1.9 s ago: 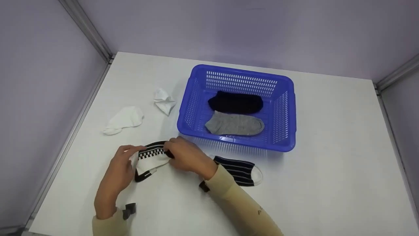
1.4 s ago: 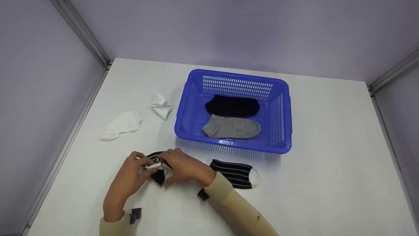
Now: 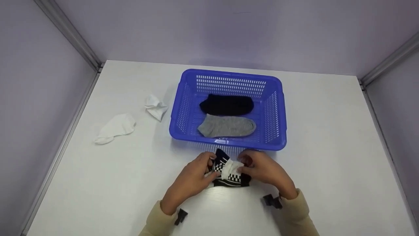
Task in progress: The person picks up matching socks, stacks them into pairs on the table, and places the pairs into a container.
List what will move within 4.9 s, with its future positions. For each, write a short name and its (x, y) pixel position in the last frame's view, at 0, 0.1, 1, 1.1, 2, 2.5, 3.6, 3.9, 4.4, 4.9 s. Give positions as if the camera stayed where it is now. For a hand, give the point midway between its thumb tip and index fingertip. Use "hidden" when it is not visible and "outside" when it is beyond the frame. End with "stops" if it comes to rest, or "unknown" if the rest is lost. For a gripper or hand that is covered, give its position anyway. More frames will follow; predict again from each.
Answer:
white and black checkered sock: (228, 168) (229, 169) (221, 171) (222, 172) (229, 179) (229, 178) (228, 176) (228, 173) (229, 179) (229, 176)
left hand: (219, 163) (221, 164) (207, 159) (208, 164) (211, 176) (210, 180) (207, 169) (207, 167) (206, 163) (205, 161)
right hand: (239, 164) (239, 165) (238, 168) (239, 170) (247, 169) (245, 184) (249, 173) (250, 172) (252, 171) (253, 170)

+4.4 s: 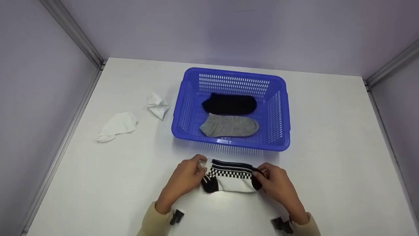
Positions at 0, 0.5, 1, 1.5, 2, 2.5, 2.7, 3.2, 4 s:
white and black checkered sock: (231, 179) (231, 176) (230, 178) (232, 178) (231, 180) (233, 175) (233, 175) (239, 163) (242, 121)
black striped sock: (231, 164) (231, 164) (231, 164) (228, 158) (229, 158) (232, 154) (231, 150) (234, 139) (246, 101)
left hand: (208, 163) (207, 160) (208, 169) (214, 163) (211, 168) (214, 165) (213, 165) (214, 154) (220, 109)
right hand: (254, 171) (256, 170) (252, 174) (250, 171) (252, 173) (254, 170) (255, 168) (264, 154) (275, 121)

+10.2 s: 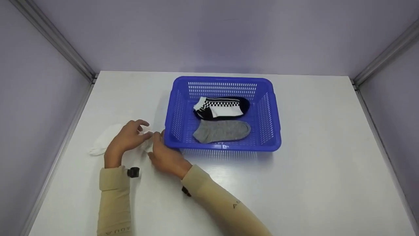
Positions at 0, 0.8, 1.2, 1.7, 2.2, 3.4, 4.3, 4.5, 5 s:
white sock: (148, 136) (171, 166) (205, 171) (220, 180) (223, 180) (224, 178) (223, 181) (226, 179) (226, 179)
left hand: (152, 130) (168, 154) (193, 159) (203, 169) (203, 170) (214, 177) (211, 180) (209, 178) (191, 167)
right hand: (156, 142) (178, 168) (217, 168) (242, 182) (256, 180) (239, 181) (242, 180) (237, 178) (204, 174)

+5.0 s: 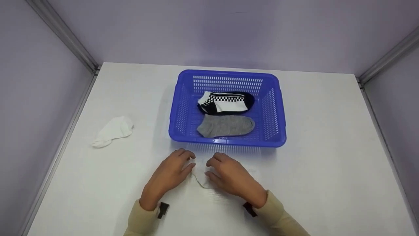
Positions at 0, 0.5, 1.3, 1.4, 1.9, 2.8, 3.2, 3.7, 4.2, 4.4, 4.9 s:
white sock: (113, 131) (113, 131) (113, 131) (113, 131) (120, 124) (126, 138) (135, 147) (156, 154) (194, 170) (213, 170) (228, 169)
left hand: (195, 161) (171, 152) (135, 128) (127, 124) (108, 123) (123, 139) (135, 141) (151, 149) (185, 163) (201, 167) (211, 171)
right hand: (208, 168) (177, 158) (143, 144) (140, 141) (133, 124) (140, 128) (139, 141) (152, 153) (191, 166) (210, 163) (241, 163)

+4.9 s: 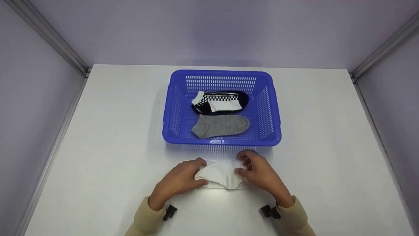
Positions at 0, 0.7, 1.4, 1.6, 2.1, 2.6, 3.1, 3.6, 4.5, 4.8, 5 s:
white sock: (213, 186) (213, 186) (213, 186) (213, 186) (213, 186) (213, 186) (213, 186) (219, 183) (228, 178) (230, 174) (234, 176)
white sock: (221, 173) (219, 176) (225, 178) (224, 181) (222, 179) (228, 170) (228, 178) (228, 177) (229, 174) (230, 172) (234, 173)
left hand: (207, 172) (202, 178) (204, 170) (203, 171) (209, 179) (209, 168) (207, 165) (214, 174) (231, 169) (225, 160) (222, 157)
right hand: (237, 163) (240, 175) (250, 166) (248, 169) (241, 187) (251, 167) (253, 168) (251, 168) (239, 161) (241, 168) (240, 166)

